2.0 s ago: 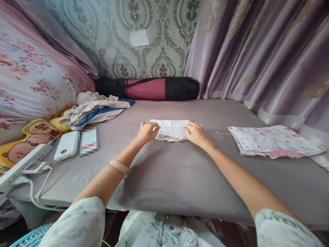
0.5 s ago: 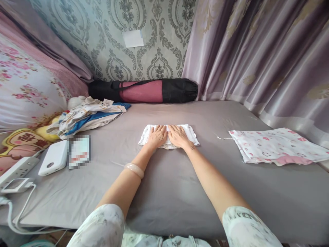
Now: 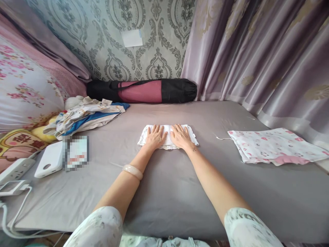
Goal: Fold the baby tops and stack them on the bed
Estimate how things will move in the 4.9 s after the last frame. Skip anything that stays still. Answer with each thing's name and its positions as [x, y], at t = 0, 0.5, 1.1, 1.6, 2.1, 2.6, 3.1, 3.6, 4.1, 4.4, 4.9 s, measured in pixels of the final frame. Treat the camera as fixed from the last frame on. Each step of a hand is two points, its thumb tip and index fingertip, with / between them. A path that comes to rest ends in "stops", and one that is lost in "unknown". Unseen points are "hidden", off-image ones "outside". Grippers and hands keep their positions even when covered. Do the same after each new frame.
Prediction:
left hand: [166, 133]/[163, 127] [166, 132]/[163, 127] [165, 133]/[161, 127] [158, 131]/[155, 126] [158, 131]/[157, 126] [158, 133]/[157, 128] [149, 130]/[150, 125] [146, 129]/[147, 126] [142, 129]/[145, 125] stops
right hand: [172, 132]/[172, 126] [173, 131]/[173, 125] [175, 131]/[176, 126] [180, 130]/[183, 125] [178, 129]/[181, 123] [175, 131]/[176, 127] [166, 130]/[168, 125] [165, 131]/[166, 126] [158, 131]/[160, 126] [158, 131]/[160, 126] [151, 132]/[154, 126]

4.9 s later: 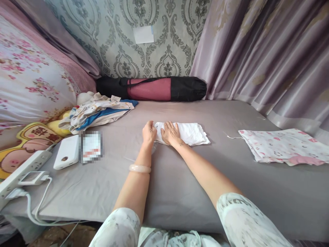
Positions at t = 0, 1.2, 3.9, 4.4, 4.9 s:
folded white baby top: [180, 134] [181, 134] [173, 134] [185, 132] [235, 135]
right hand: [162, 129]/[164, 124] [160, 128]/[159, 122] [199, 134]/[199, 132] [215, 133]/[215, 131] [273, 135]/[275, 135]

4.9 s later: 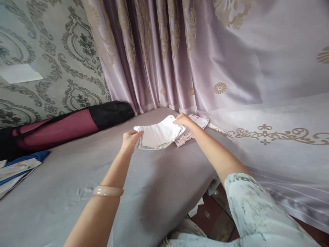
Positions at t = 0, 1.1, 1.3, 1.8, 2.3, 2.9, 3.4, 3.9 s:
folded white baby top: [159, 134] [188, 127] [187, 128] [186, 131] [189, 127] stops
left hand: [144, 132]/[142, 135] [176, 130]/[174, 129] [174, 132]/[173, 131] [169, 138]/[169, 137] [152, 146]/[153, 146] [126, 160]/[125, 163] [89, 185]/[87, 186] [59, 199]/[62, 198]
right hand: [175, 124]/[176, 124] [201, 112]/[199, 112] [199, 114]/[199, 114] [188, 120]/[188, 118] [172, 130]/[172, 127] [177, 125]/[177, 123] [177, 124]/[179, 119] [154, 132]/[153, 131]

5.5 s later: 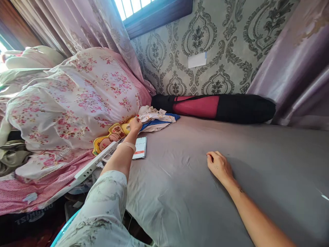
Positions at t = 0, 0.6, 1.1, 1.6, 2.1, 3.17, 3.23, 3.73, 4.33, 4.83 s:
lion-print long-sleeved baby top: [153, 116] [154, 118] [155, 121] [188, 136] [215, 139] [248, 157] [259, 164] [259, 173] [253, 177] [247, 177]
right hand: [210, 156]/[206, 155] [210, 156]/[206, 156] [209, 156]/[206, 156] [211, 157]/[206, 155] [207, 148]/[209, 149] [275, 138]/[267, 137] [280, 141]/[271, 140] [273, 148]/[271, 149] [263, 155]/[259, 154] [289, 157]/[279, 155]

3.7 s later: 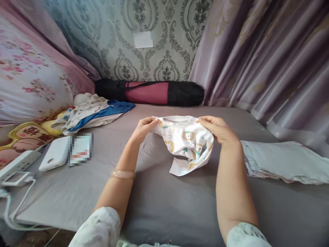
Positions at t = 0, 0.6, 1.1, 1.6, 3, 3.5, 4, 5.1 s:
lion-print long-sleeved baby top: [186, 141] [181, 143] [174, 140] [162, 121] [174, 114] [173, 111] [175, 117] [174, 109]
left hand: [160, 120]/[161, 123] [158, 122]/[156, 125] [144, 122]/[142, 121] [132, 79]/[133, 83] unknown
right hand: [197, 120]/[197, 121] [194, 127]/[192, 127] [202, 125]/[199, 124] [202, 88]/[202, 93] [207, 81]/[204, 87] [207, 81]/[205, 87] [205, 93]/[204, 96] [204, 83]/[204, 88]

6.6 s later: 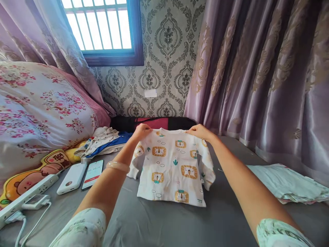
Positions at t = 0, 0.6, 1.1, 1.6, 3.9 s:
left hand: [152, 129]/[152, 131] [155, 140]/[155, 142] [156, 143]/[155, 145] [155, 145]/[154, 144] [191, 151]/[196, 147]
right hand: [184, 132]/[189, 135] [184, 143]/[184, 145] [181, 146]/[182, 147] [182, 146]/[183, 147] [192, 151]/[194, 153]

